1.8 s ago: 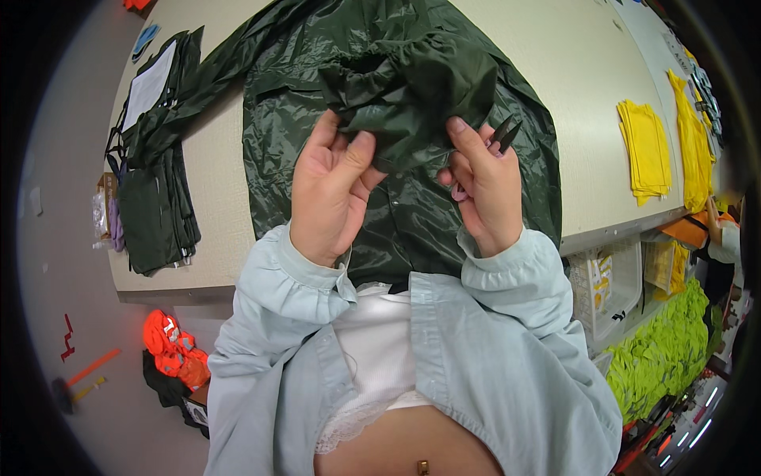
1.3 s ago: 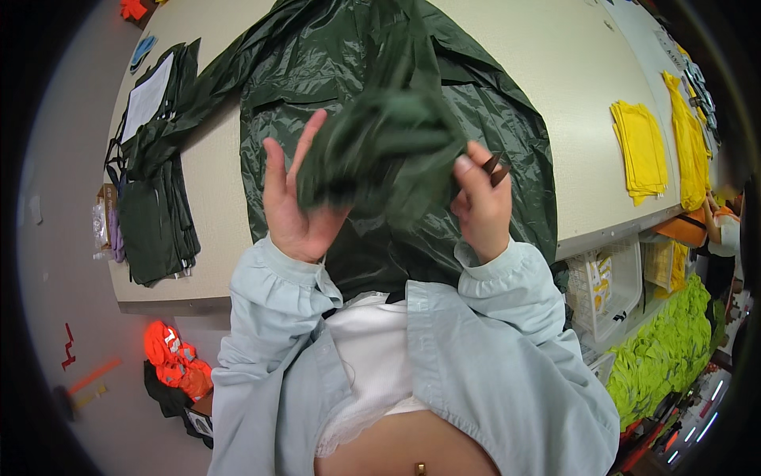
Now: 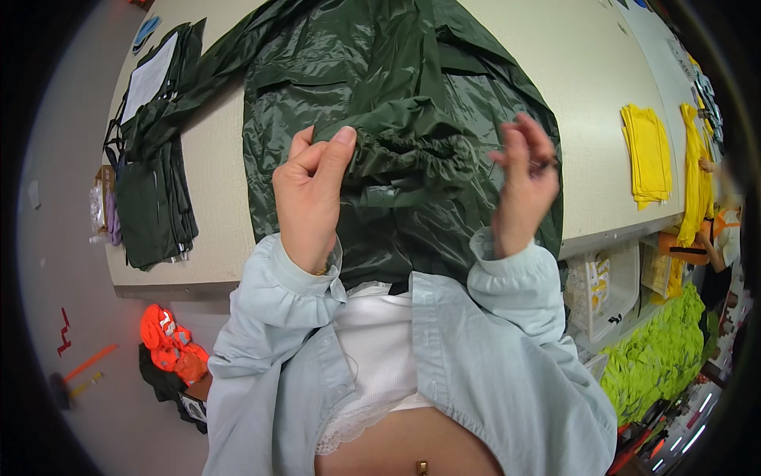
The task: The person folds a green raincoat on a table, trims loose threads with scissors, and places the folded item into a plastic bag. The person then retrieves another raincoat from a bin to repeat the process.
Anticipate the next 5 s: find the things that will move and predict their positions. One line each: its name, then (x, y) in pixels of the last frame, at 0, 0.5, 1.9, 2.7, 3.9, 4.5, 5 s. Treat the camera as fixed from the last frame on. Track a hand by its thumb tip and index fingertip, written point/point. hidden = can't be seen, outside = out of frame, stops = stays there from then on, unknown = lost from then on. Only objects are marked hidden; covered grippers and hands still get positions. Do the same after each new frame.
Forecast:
dark green raincoat: (401, 105) (392, 107) (400, 114) (399, 104) (404, 93) (383, 96) (377, 95)
pink thread snips: (537, 164) (505, 195) (476, 180) (507, 137) (431, 217) (393, 237) (370, 250)
left hand: (350, 136)/(355, 168) (362, 139)/(358, 132) (424, 202)/(433, 194) (417, 205)/(425, 189) (313, 153)/(299, 158) (320, 235)/(299, 196) (274, 108)/(269, 101)
right hand: (494, 138)/(501, 126) (448, 210)/(447, 187) (488, 196)/(456, 153) (486, 168)/(479, 122) (420, 215)/(423, 200) (584, 91)/(583, 76) (384, 236)/(378, 222)

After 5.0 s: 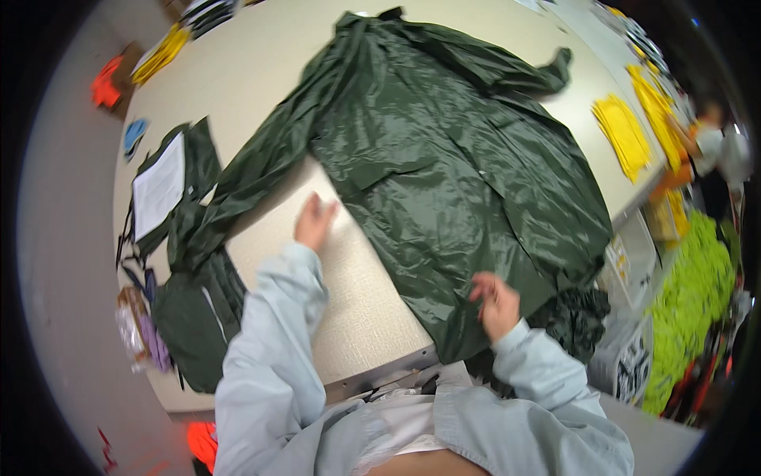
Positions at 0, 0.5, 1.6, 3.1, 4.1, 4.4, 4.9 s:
dark green raincoat: (446, 173) (454, 158) (496, 225) (490, 235) (537, 128) (613, 159) (506, 201)
pink thread snips: (482, 306) (477, 363) hidden (627, 283) hidden hidden (659, 207)
left hand: (338, 202)/(320, 196) (276, 101)/(288, 105) unknown
right hand: (489, 290)/(481, 281) (494, 348)/(501, 340) unknown

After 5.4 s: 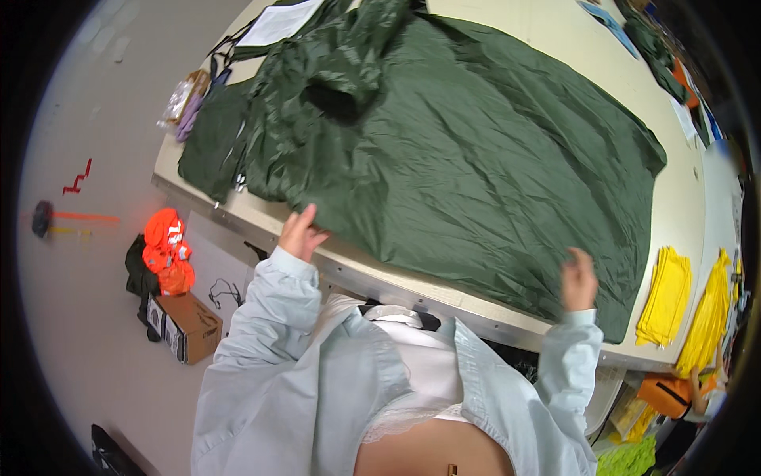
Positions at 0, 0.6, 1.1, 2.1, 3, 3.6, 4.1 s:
dark green raincoat: (476, 155) (390, 116) (398, 120) (387, 47) (308, 209) (260, 345) (220, 392)
left hand: (309, 207)/(316, 202) (325, 236)/(346, 216) (275, 193)/(277, 182) (246, 17)/(246, 13) (238, 324)/(260, 319) (234, 372)/(244, 368) (205, 386)/(196, 387)
right hand: (567, 276)/(568, 257) (336, 272)/(336, 267) (376, 58)/(387, 56) (354, 150)/(361, 124) (311, 284)/(303, 260) (251, 403)/(262, 400) (266, 426)/(256, 429)

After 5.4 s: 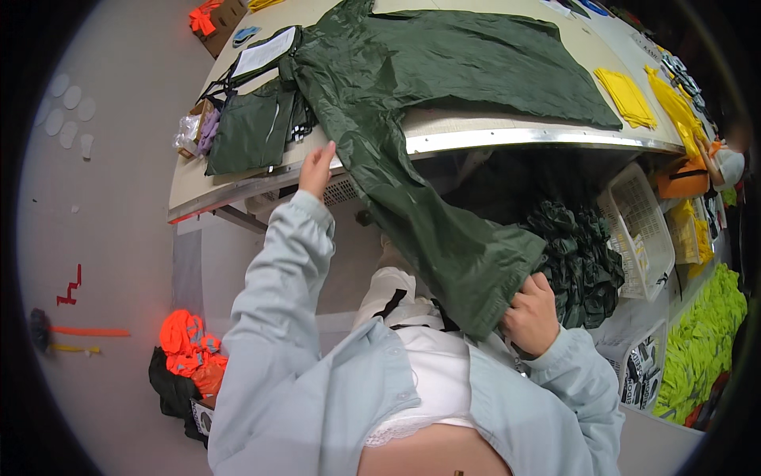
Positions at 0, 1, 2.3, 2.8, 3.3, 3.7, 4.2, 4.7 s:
dark green raincoat: (428, 65) (432, 77) (449, 102) (456, 111) (475, 71) (467, 78) (480, 85) (485, 93)
left hand: (331, 145)/(325, 147) (315, 88)/(308, 83) (248, 112)/(248, 118) (396, 132)/(396, 105) (375, 154)/(378, 133) (363, 163)/(377, 138) (377, 149)/(372, 124) (358, 123)/(359, 110)
right hand: (504, 317)/(495, 299) (526, 308)/(518, 289) (462, 74)/(464, 77) (550, 68)/(556, 72) (563, 28)/(573, 38) (572, 29)/(577, 33) (583, 55)/(586, 56) (618, 147)/(616, 154)

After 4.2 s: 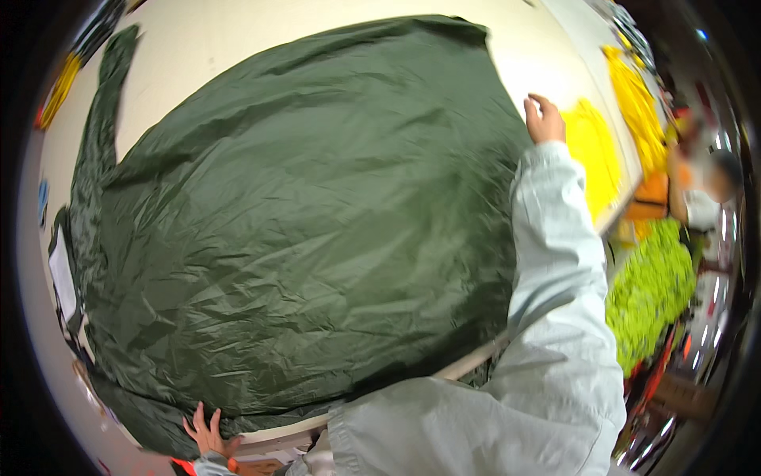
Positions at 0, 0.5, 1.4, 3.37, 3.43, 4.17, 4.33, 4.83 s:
dark green raincoat: (309, 220) (321, 244) (323, 230) (164, 317) (164, 317) (117, 342) (156, 286) (107, 371)
left hand: (243, 447)/(216, 415) (217, 454)/(205, 442) (118, 390)/(101, 366) (217, 393)/(194, 377) (221, 411)/(203, 398) (147, 416)/(108, 395) (149, 407)/(111, 377) (125, 393)/(118, 386)
right hand: (527, 101)/(532, 94) (551, 252)/(547, 260) (589, 173)/(585, 175) (226, 298)/(202, 285) (125, 352)/(105, 344) unknown

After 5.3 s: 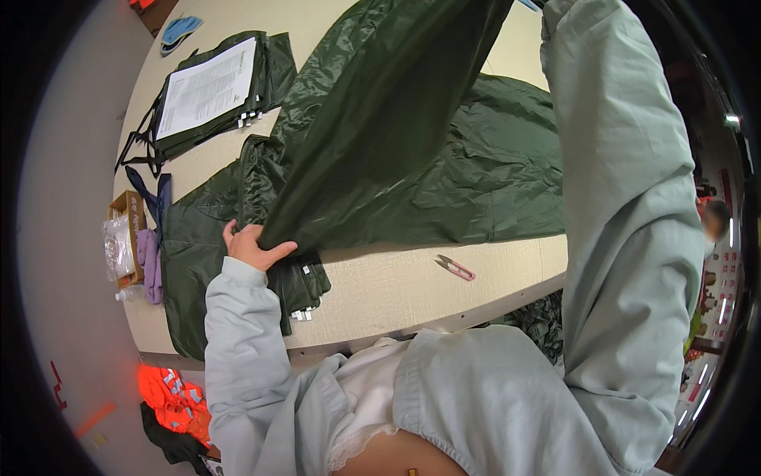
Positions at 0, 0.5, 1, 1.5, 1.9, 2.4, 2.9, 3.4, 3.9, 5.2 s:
dark green raincoat: (416, 155) (434, 161) (428, 165) (472, 165) (471, 160) (514, 169) (519, 167) (508, 163) (513, 158) (566, 153)
left hand: (284, 245)/(272, 222) (263, 245)/(261, 242) (293, 239)/(289, 213) (294, 227)/(297, 203) (398, 196)/(404, 168) (388, 198)/(387, 170) (378, 161)/(367, 135) (341, 185)/(323, 173) (409, 77)/(416, 69) (391, 85)/(411, 70)
right hand: outside (564, 214)/(560, 214) (443, 142)/(452, 134) (554, 162)/(562, 161) (561, 173)/(559, 181) (566, 227)/(566, 218) (564, 190)/(570, 179) (549, 178)/(551, 163) (602, 124)/(604, 123) (649, 139)/(648, 140)

